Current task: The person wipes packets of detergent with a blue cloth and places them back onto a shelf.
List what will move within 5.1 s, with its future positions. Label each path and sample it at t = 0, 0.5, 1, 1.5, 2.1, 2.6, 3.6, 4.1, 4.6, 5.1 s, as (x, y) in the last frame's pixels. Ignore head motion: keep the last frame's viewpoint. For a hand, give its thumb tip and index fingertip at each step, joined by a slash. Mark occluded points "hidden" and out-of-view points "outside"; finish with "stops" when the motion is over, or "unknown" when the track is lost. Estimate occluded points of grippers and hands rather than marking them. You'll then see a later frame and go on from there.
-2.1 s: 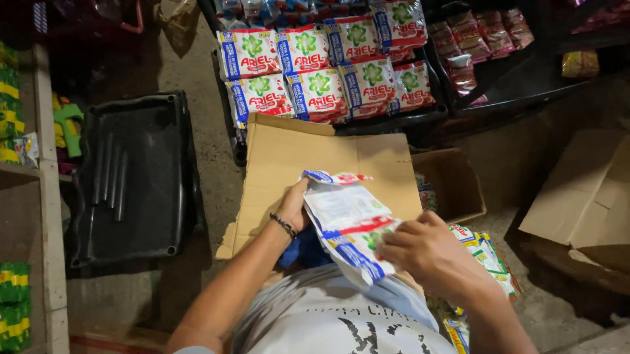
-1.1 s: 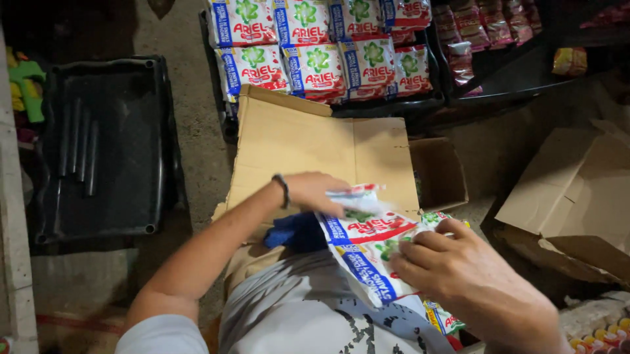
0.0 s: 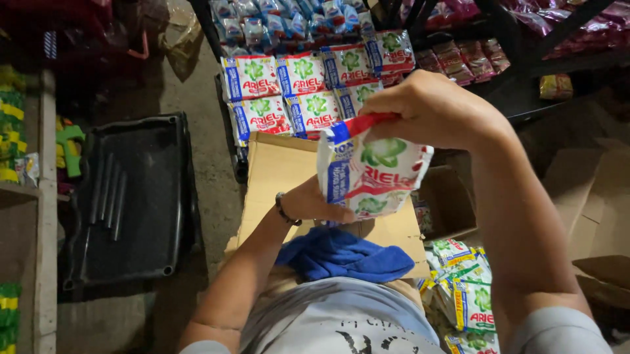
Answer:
strip of red and white Ariel detergent packets: (374, 175) (363, 166) (358, 163) (348, 177) (339, 192) (342, 191) (354, 197) (355, 187) (358, 175) (352, 174)
left hand: (345, 218)/(361, 178) (337, 172)/(340, 177) (337, 164)/(339, 163) (300, 151)/(296, 151) (288, 192)/(309, 205) (318, 200)/(322, 184) (303, 180)/(321, 186) (306, 158)/(316, 189) (316, 178)/(325, 178) (311, 177)/(321, 174)
right hand: (380, 138)/(373, 122) (371, 129)/(366, 102) (377, 159)/(383, 133) (360, 189)/(367, 167) (355, 208)/(358, 194) (361, 218)/(377, 180) (393, 205)/(385, 219) (393, 203)/(380, 194) (379, 195)/(376, 171) (383, 182)/(383, 176)

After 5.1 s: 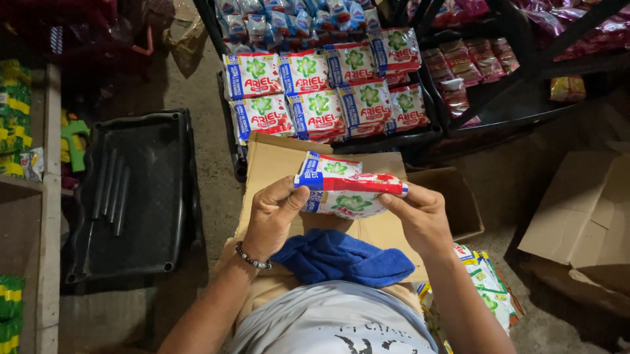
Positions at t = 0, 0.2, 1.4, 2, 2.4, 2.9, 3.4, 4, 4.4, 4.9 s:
strip of red and white Ariel detergent packets: (346, 189) (348, 189) (371, 186) (386, 181) (376, 181) (384, 172) (379, 129) (314, 138) (263, 105) (271, 113)
blue cloth: (342, 258) (342, 258) (342, 258) (342, 258) (342, 258) (342, 258) (342, 258) (342, 258) (330, 255) (420, 226)
left hand: (305, 191)/(315, 188) (307, 189)/(316, 189) (346, 192)/(349, 166) (363, 169)/(365, 161) (368, 149)/(375, 141) (299, 141)/(297, 95) (330, 187)/(335, 155) (285, 150)/(314, 142) (239, 127)/(269, 106) (214, 125)/(254, 103)
right hand: (379, 199)/(379, 192) (386, 194)/(385, 191) (403, 186)/(402, 179) (403, 199)/(435, 155) (387, 195)/(391, 168) (421, 184)/(417, 173) (410, 146)/(407, 130) (373, 130)/(368, 109) (313, 272)/(305, 243) (411, 214)/(412, 207)

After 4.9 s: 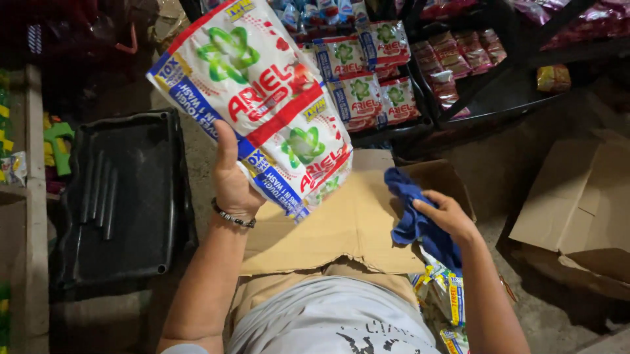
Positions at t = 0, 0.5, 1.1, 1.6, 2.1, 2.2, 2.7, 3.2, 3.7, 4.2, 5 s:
strip of red and white Ariel detergent packets: (268, 108) (265, 108) (349, 156) (358, 142) (342, 177) (335, 178) (335, 163) (339, 209) (334, 205) (350, 194) (334, 189)
blue cloth: (421, 218) (400, 225) (447, 170) (349, 177) (381, 133) (376, 129) (359, 212) (371, 146) (351, 173) (339, 187) (391, 179)
left hand: (211, 122)/(250, 99) (204, 125)/(240, 100) (302, 146)/(335, 138) (324, 170)/(357, 159) (326, 181)/(366, 167) (320, 176)/(361, 163) (312, 176)/(344, 167) (332, 201)/(349, 188) (314, 181)/(349, 177) (287, 191)/(344, 184) (310, 191)/(331, 179)
right hand: (412, 207)/(412, 199) (391, 216)/(396, 203) (474, 164)/(449, 145) (335, 194)/(341, 163) (362, 121)/(364, 104) (356, 125)/(356, 111) (354, 226)/(350, 212) (353, 142)/(354, 124) (344, 182)/(337, 152) (309, 197)/(306, 166) (384, 157)/(385, 144)

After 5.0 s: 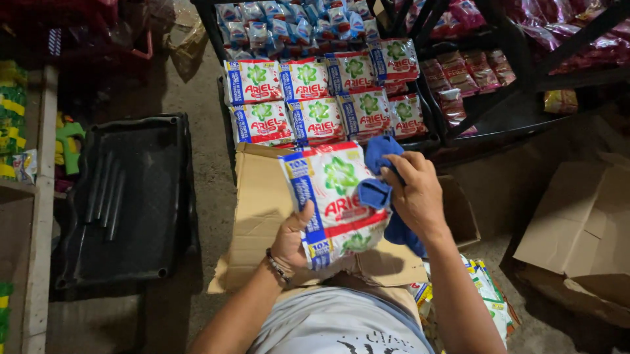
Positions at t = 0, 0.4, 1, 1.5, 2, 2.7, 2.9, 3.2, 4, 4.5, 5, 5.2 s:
strip of red and white Ariel detergent packets: (335, 202) (321, 201) (318, 182) (356, 179) (342, 189) (347, 216) (331, 217) (334, 182) (330, 193) (321, 218) (317, 191) (317, 185)
blue cloth: (390, 192) (368, 177) (375, 219) (392, 253) (389, 229) (394, 201) (349, 185) (343, 224) (314, 240) (365, 186) (364, 215) (385, 217)
left hand: (310, 203)/(331, 192) (309, 197)/(333, 186) (286, 181)/(312, 166) (316, 196)/(327, 171) (297, 219)/(332, 197) (290, 183)/(349, 172) (292, 175)/(339, 170) (271, 161)/(323, 160) (280, 178)/(308, 184) (306, 186)/(333, 186) (276, 175)/(302, 169) (269, 168)/(299, 159)
right hand: (383, 171)/(384, 159) (366, 179)/(363, 157) (379, 214)/(374, 199) (375, 233)/(383, 218) (379, 172)/(381, 167) (407, 167)/(401, 139) (337, 193)/(335, 169) (326, 241)/(323, 222) (308, 264)/(296, 245) (346, 181)/(343, 160) (364, 205)/(365, 185) (394, 204)/(392, 189)

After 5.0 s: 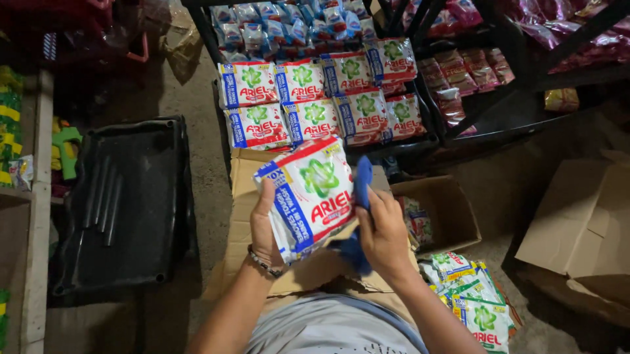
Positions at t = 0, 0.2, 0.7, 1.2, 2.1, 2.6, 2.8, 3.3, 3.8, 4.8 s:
strip of red and white Ariel detergent packets: (310, 195) (310, 189) (327, 175) (324, 181) (350, 221) (349, 213) (342, 210) (347, 190) (321, 208) (323, 195)
blue cloth: (358, 218) (379, 221) (308, 235) (389, 194) (381, 283) (387, 246) (418, 194) (343, 211) (347, 185) (349, 214)
left hand: (269, 179)/(295, 172) (261, 172)/(292, 163) (267, 174)/(318, 154) (265, 160)/(301, 145) (268, 186)/(329, 184) (316, 199)/(337, 196) (310, 193)/(336, 184) (282, 181)/(326, 181) (292, 183)/(322, 178) (282, 175)/(311, 172)
right hand: (358, 208)/(358, 188) (388, 206)/(386, 192) (302, 252)/(293, 239) (407, 179)/(399, 166) (367, 208)/(374, 209) (401, 163)/(396, 188) (452, 153)/(440, 154) (313, 223)/(308, 203) (342, 199)/(334, 187) (332, 232)/(336, 206)

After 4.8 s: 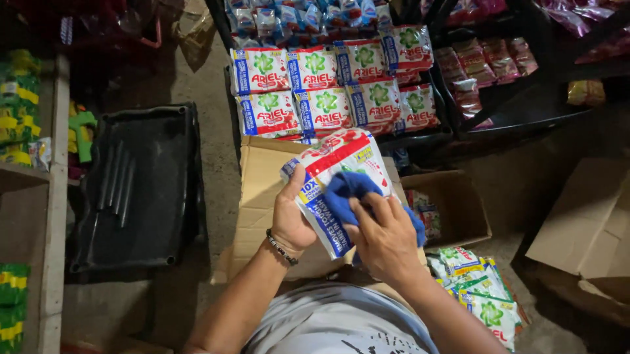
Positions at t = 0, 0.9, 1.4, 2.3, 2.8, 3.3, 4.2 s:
strip of red and white Ariel detergent packets: (337, 187) (349, 177) (343, 188) (321, 175) (349, 207) (356, 241) (407, 173)
blue cloth: (366, 205) (314, 219) (401, 200) (360, 244) (365, 267) hidden hidden
left hand: (296, 165)/(326, 163) (292, 165)/(329, 157) (289, 158)/(325, 156) (267, 153)/(298, 143) (299, 199)/(332, 182) (304, 270)/(336, 263) (313, 193)/(364, 203)
right hand: (345, 224)/(350, 199) (304, 248)/(298, 224) (407, 189)/(407, 180) (354, 230)/(357, 207) (394, 179)/(380, 193) (413, 150)/(374, 148) (478, 46)/(471, 36)

